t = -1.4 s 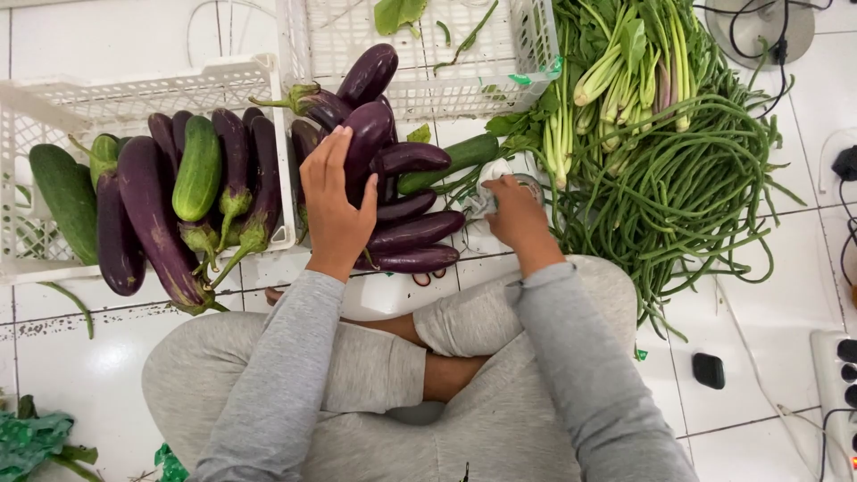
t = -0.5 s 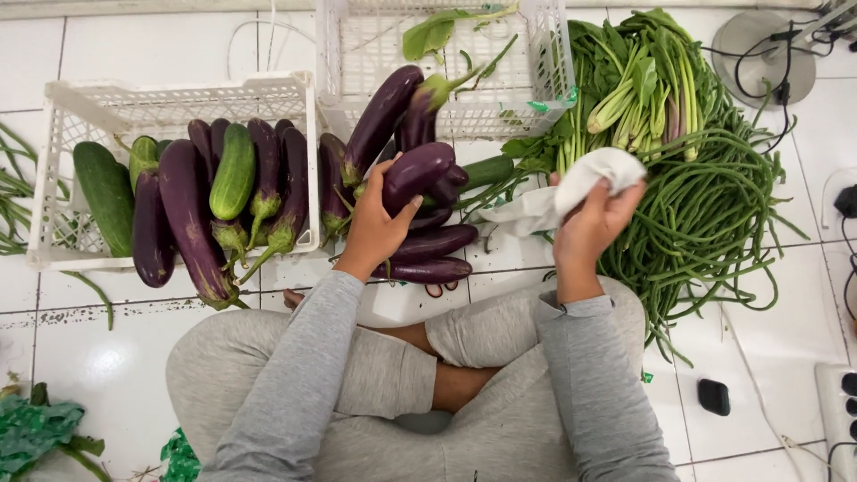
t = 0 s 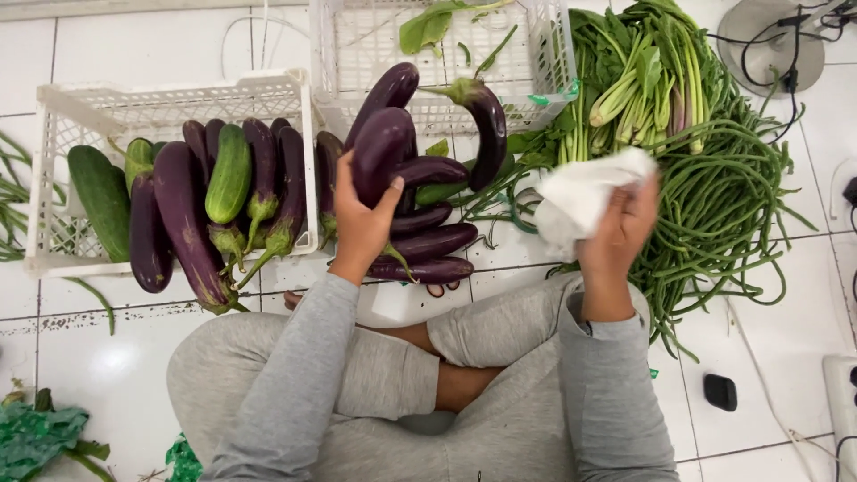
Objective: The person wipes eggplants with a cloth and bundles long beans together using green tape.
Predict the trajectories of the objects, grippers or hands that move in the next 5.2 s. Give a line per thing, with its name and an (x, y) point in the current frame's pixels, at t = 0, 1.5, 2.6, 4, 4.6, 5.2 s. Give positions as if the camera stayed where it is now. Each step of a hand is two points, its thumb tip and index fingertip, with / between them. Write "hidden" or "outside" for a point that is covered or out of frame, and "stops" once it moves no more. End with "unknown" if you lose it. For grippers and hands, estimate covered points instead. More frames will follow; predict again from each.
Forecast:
large purple eggplant with long stem: (380, 161) (355, 202) (398, 206) (420, 254) (479, 266) (438, 235)
white cloth: (584, 195) (529, 265) (561, 206) (422, 217) (504, 296) (467, 257)
left hand: (400, 180)/(371, 150) (387, 215)/(351, 186) (428, 219)/(394, 189) (411, 227)/(414, 210) (497, 294)/(488, 248) (459, 266)/(438, 215)
right hand: (626, 173)/(625, 152) (456, 279)/(475, 277) (567, 186)/(557, 172) (440, 224)/(422, 194) (517, 291)/(527, 261) (699, 391)/(749, 386)

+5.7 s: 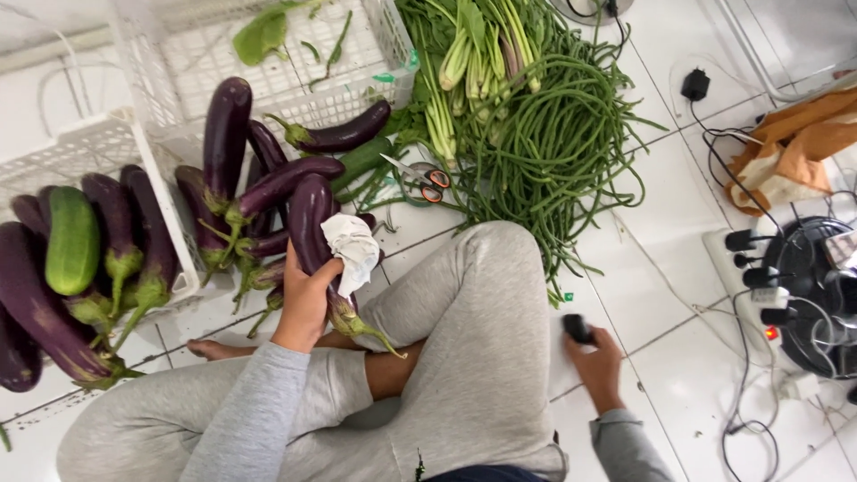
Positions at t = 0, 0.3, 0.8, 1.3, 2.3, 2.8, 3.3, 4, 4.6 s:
large purple eggplant with long stem: (312, 234) (317, 234) (312, 238) (307, 235) (312, 232) (231, 234) (290, 250) (312, 237) (315, 260)
white cloth: (351, 249) (356, 251) (352, 253) (348, 251) (350, 246) (312, 227) (312, 209) (338, 185) (307, 215)
small black case: (577, 328) (567, 334) (570, 329) (565, 335) stops
left hand: (341, 257)/(317, 218) (348, 263)/(318, 217) (344, 265)/(314, 220) (343, 265)/(315, 223) (343, 265)/(312, 220) (259, 248)/(224, 217) (275, 249)/(277, 214) (336, 250)/(301, 217) (291, 234)/(306, 215)
right hand: (569, 338)/(580, 331) (556, 345)/(570, 336) (563, 344)/(581, 323) (553, 346)/(568, 333) (354, 267)/(362, 211) (325, 239)/(315, 213) (328, 229)/(330, 157) (343, 180)/(326, 170) (305, 225)/(321, 167)

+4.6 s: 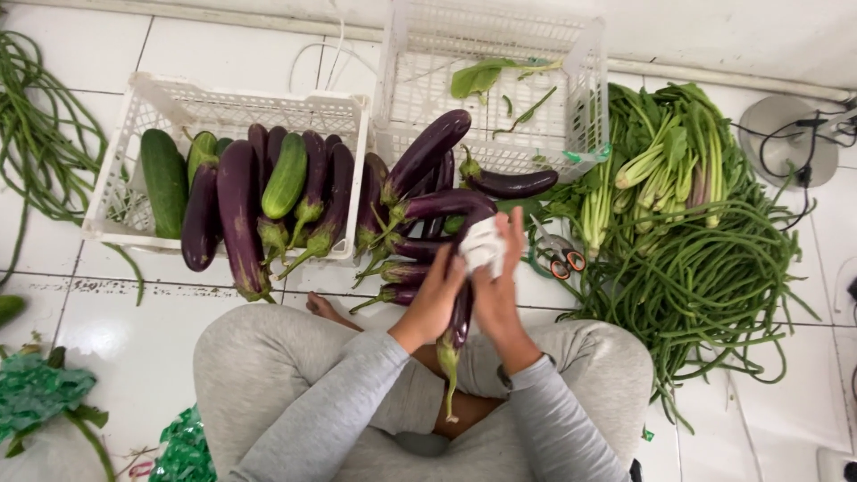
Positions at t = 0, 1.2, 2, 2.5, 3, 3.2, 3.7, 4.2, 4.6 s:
large purple eggplant with long stem: (465, 284) (439, 240) (434, 243) (431, 241) (482, 277) (462, 259) (481, 283) (454, 242) (478, 283)
white cloth: (482, 246) (450, 272) (442, 282) (447, 286) (521, 250) (499, 274) (516, 250) (431, 293) (537, 253)
left hand: (463, 255)/(472, 243) (444, 236)/(422, 222) (449, 250)/(465, 233) (423, 235)/(445, 218) (465, 268)/(480, 245) (441, 245)/(470, 242) (463, 269)/(498, 285) (435, 236)/(469, 247) (459, 263)/(476, 278)
right hand: (483, 255)/(509, 212) (449, 292)/(469, 244) (433, 301)/(442, 256) (440, 303)/(442, 277) (514, 269)/(526, 228) (493, 285)/(516, 253) (512, 255)/(515, 221) (422, 303)/(415, 271) (539, 248)/(527, 228)

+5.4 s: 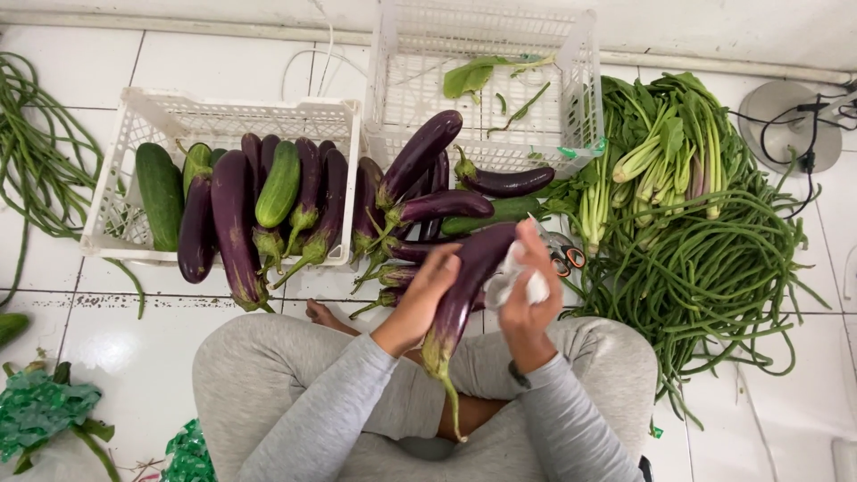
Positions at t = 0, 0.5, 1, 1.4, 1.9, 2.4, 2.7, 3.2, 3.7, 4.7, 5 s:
large purple eggplant with long stem: (469, 278) (474, 299) (445, 246) (483, 287) (465, 259) (461, 247) (462, 257) (480, 285) (460, 241) (467, 315) (447, 259)
white cloth: (517, 281) (494, 297) (449, 280) (517, 242) (477, 274) (463, 293) (495, 279) (518, 259) (435, 303) (499, 260) (513, 254)
left hand: (458, 263)/(472, 249) (462, 277)/(485, 276) (440, 250)/(460, 227) (477, 276)/(481, 272) (447, 261)/(482, 269) (445, 269)/(473, 244) (439, 257)/(459, 248) (461, 272)/(483, 263) (423, 249)/(460, 249) (483, 283)/(488, 270) (428, 249)/(445, 241)
right hand: (530, 269)/(515, 252) (483, 302)/(496, 252) (443, 300)/(454, 256) (529, 258)/(534, 229) (478, 290)/(477, 254) (458, 290)/(477, 253) (525, 261)/(520, 241) (522, 259)/(536, 225) (427, 318)/(429, 276) (497, 262)/(508, 221) (539, 252)/(534, 218)

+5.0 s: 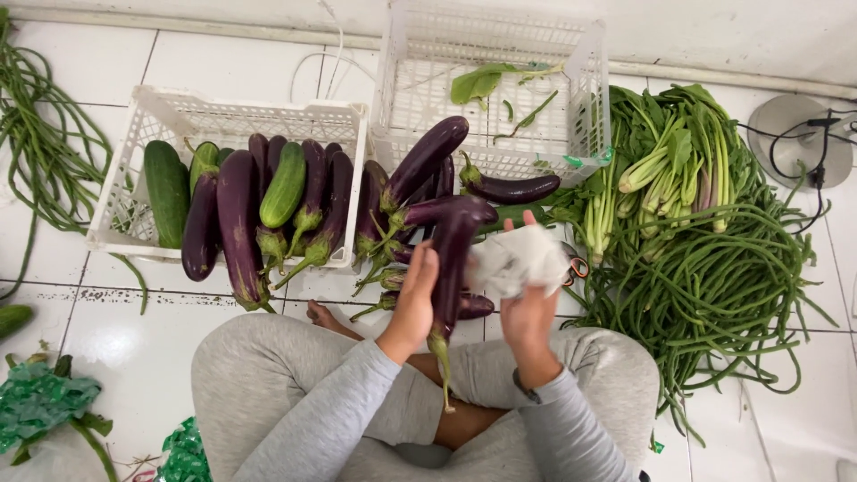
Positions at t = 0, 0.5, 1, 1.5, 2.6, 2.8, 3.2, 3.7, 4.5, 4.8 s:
large purple eggplant with long stem: (450, 265) (471, 298) (437, 257) (471, 283) (445, 252) (465, 270) (481, 281) (490, 291) (481, 267) (463, 256)
white cloth: (517, 262) (463, 295) (515, 263) (497, 282) (469, 301) (473, 313) (538, 281) (541, 279) (545, 276) (457, 324)
left hand: (431, 254)/(449, 247) (453, 272)/(462, 252) (433, 249)/(444, 236) (481, 284)/(475, 258) (445, 247)/(451, 226) (466, 276)/(486, 258) (495, 305)/(481, 282) (516, 334)/(515, 295) (485, 293)/(473, 261) (452, 266)/(463, 243)
right hand: (542, 261)/(538, 226) (448, 294)/(543, 219) (526, 254)/(528, 231) (453, 291)/(476, 236) (470, 315)/(485, 248) (458, 297)/(488, 250) (506, 281)/(529, 244) (521, 253)/(545, 224) (553, 259)/(579, 236) (458, 278)/(506, 251)

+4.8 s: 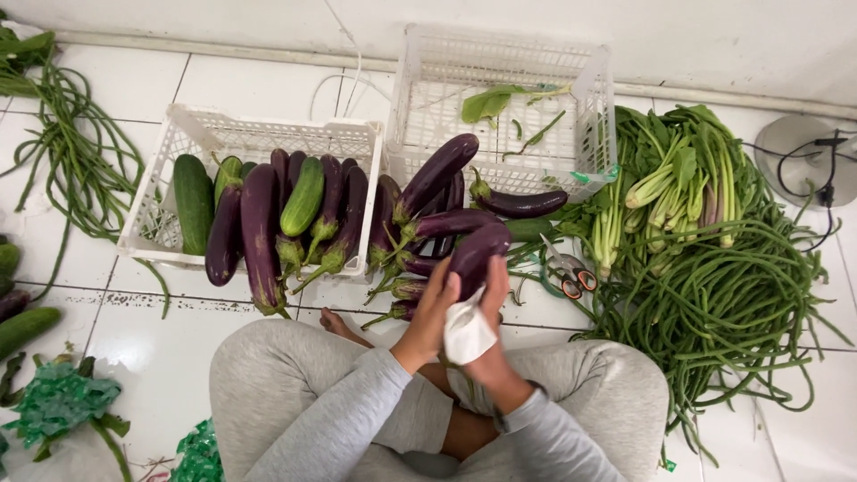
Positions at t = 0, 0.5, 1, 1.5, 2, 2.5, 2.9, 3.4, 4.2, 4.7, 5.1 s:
large purple eggplant with long stem: (474, 265) (472, 276) (504, 293) (358, 168) (351, 182) stops
white cloth: (467, 332) (536, 287) (559, 295) (553, 283) (534, 271) (492, 305) (458, 251) (505, 259) stops
left hand: (464, 274)/(474, 253) (481, 283)/(468, 260) (503, 318)/(493, 273) (362, 193)/(353, 162) (425, 231)/(412, 213) (491, 302)/(508, 294) (462, 255)/(468, 243) (487, 272)/(484, 256) (487, 276)/(489, 273) stops
right hand: (469, 287)/(516, 261) (559, 276)/(579, 243) (560, 269)/(559, 254) (536, 261)/(556, 243) (539, 256)/(537, 245) (496, 306)/(507, 277) (589, 282)/(593, 268) (567, 289)/(569, 279) (658, 248)/(684, 226) (782, 291)/(801, 278) (714, 251)/(762, 273)

